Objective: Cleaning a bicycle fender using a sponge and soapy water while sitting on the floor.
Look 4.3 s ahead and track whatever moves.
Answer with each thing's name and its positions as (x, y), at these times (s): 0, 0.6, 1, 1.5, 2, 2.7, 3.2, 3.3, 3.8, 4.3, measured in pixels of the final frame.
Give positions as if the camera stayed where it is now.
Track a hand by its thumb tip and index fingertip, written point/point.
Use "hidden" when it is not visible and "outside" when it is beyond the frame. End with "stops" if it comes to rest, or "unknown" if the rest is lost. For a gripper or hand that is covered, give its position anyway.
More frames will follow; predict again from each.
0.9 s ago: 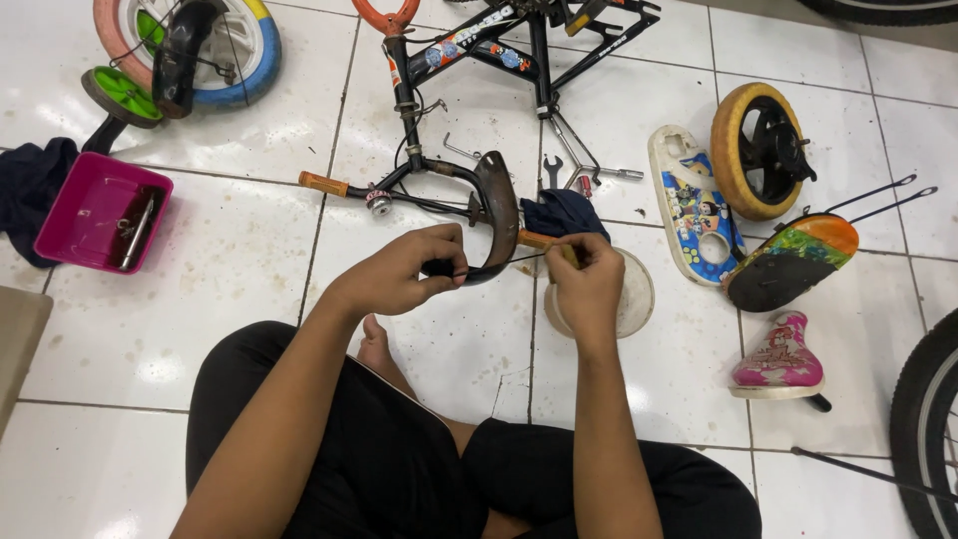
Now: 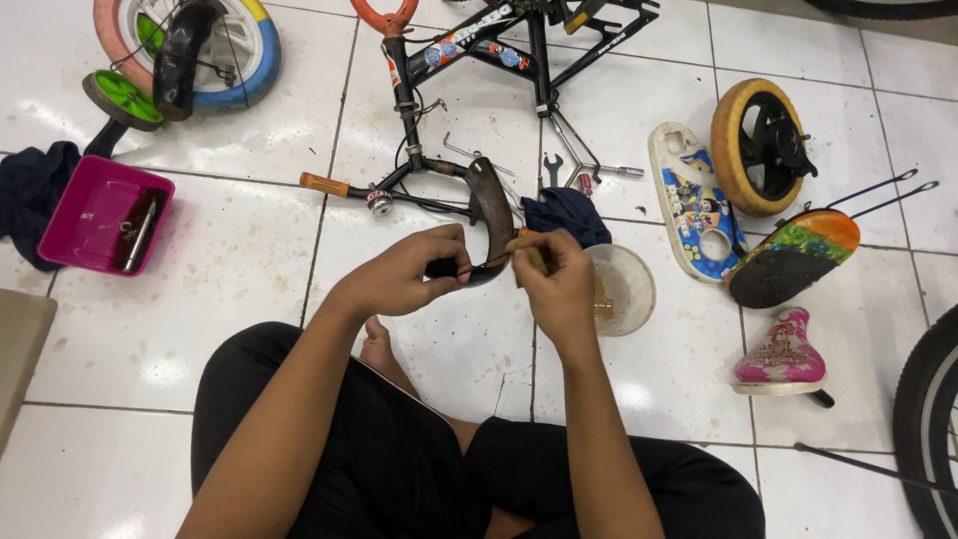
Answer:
black curved bicycle fender: (498, 240) (499, 236) (493, 235) (493, 225) (495, 237) (463, 254) (480, 246) (483, 245) (488, 241) (467, 225)
small yellowish-brown sponge: (528, 260) (519, 262) (567, 256) (597, 256) (595, 251) (514, 290) (542, 274) (541, 273) (548, 270) (531, 266)
left hand: (462, 282)/(460, 285) (461, 287)/(460, 289) (453, 284)/(453, 287) (441, 273)/(441, 273) (439, 271)/(443, 269) (434, 247)/(424, 239) (470, 292)/(446, 171) (465, 294)/(468, 211) (419, 259)/(432, 215) (419, 260)/(417, 221)
right hand: (518, 256)/(515, 252) (509, 254)/(508, 250) (558, 251)/(557, 248) (590, 250)/(589, 246) (595, 246)/(592, 235) (496, 279)/(505, 227) (525, 270)/(537, 229) (524, 270)/(536, 229) (533, 266)/(549, 221) (511, 251)/(554, 220)

